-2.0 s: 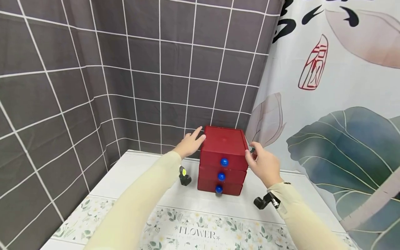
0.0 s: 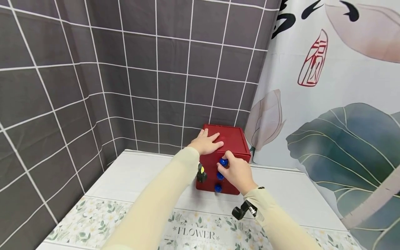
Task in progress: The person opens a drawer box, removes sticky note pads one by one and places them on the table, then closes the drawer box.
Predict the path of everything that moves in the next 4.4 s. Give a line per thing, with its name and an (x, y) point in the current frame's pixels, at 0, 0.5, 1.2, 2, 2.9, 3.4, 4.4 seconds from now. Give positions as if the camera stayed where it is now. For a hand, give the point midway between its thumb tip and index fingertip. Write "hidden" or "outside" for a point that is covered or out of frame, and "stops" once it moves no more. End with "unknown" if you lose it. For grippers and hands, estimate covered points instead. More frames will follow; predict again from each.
red drawer with blue knob: (224, 160) (224, 163) (224, 164) (225, 165) (225, 167) (225, 168) (226, 171)
right hand: (224, 163) (224, 165) (224, 168) (224, 171) (225, 175) (225, 176) (225, 180)

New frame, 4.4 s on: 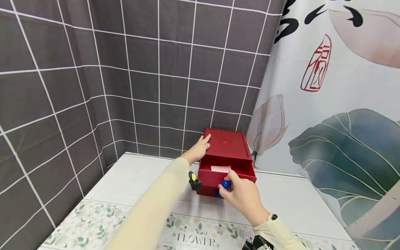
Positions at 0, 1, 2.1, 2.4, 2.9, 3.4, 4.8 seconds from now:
pink sticky note pad: (221, 169) (221, 169) (221, 169) (218, 172) (218, 172) (221, 171) (259, 147)
right hand: (226, 186) (227, 189) (224, 171) (224, 172) (225, 173) (227, 174) (265, 145)

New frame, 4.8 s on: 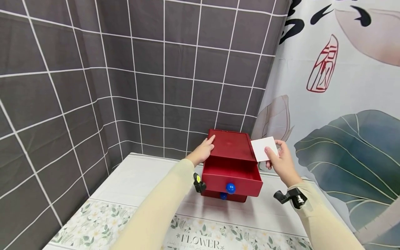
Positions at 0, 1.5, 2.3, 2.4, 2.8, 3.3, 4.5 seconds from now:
pink sticky note pad: (264, 149) (264, 192) (263, 195) (263, 195) (268, 197) stops
right hand: (271, 146) (270, 190) (271, 193) (272, 192) (274, 188) (273, 179) (250, 187)

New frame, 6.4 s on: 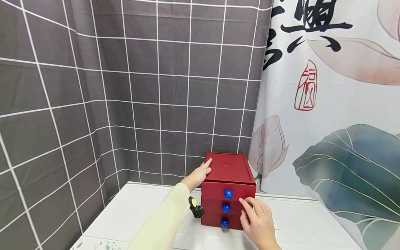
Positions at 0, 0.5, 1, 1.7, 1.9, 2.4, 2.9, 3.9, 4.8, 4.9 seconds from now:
left hand: (213, 164) (214, 165) (214, 164) (211, 175) (210, 178) (208, 183) (214, 172) (237, 176) (237, 176) unknown
right hand: (245, 206) (245, 206) (245, 205) (235, 207) (233, 208) (228, 210) (228, 211) (226, 209) (227, 214) (227, 215)

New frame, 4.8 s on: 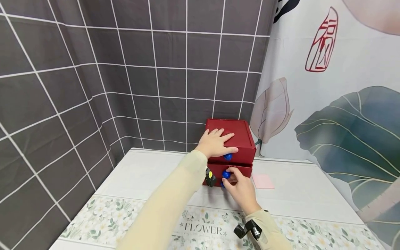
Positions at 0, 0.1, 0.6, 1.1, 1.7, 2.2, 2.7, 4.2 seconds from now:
red drawer with blue knob: (227, 172) (228, 172) (227, 173) (227, 174) (228, 176) (227, 177) (228, 179) (227, 185)
right hand: (227, 176) (227, 177) (227, 179) (228, 182) (228, 185) (228, 188) (228, 190) (228, 198)

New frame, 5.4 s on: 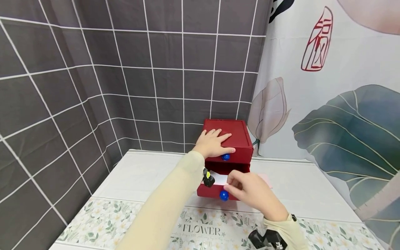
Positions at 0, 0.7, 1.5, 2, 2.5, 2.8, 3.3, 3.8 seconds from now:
white sticky note pad: (219, 179) (219, 179) (218, 179) (219, 176) (225, 172) (234, 167) (250, 160) (267, 155)
right hand: (230, 189) (224, 177) (228, 184) (228, 180) (237, 175) (246, 169) (263, 163) (276, 159)

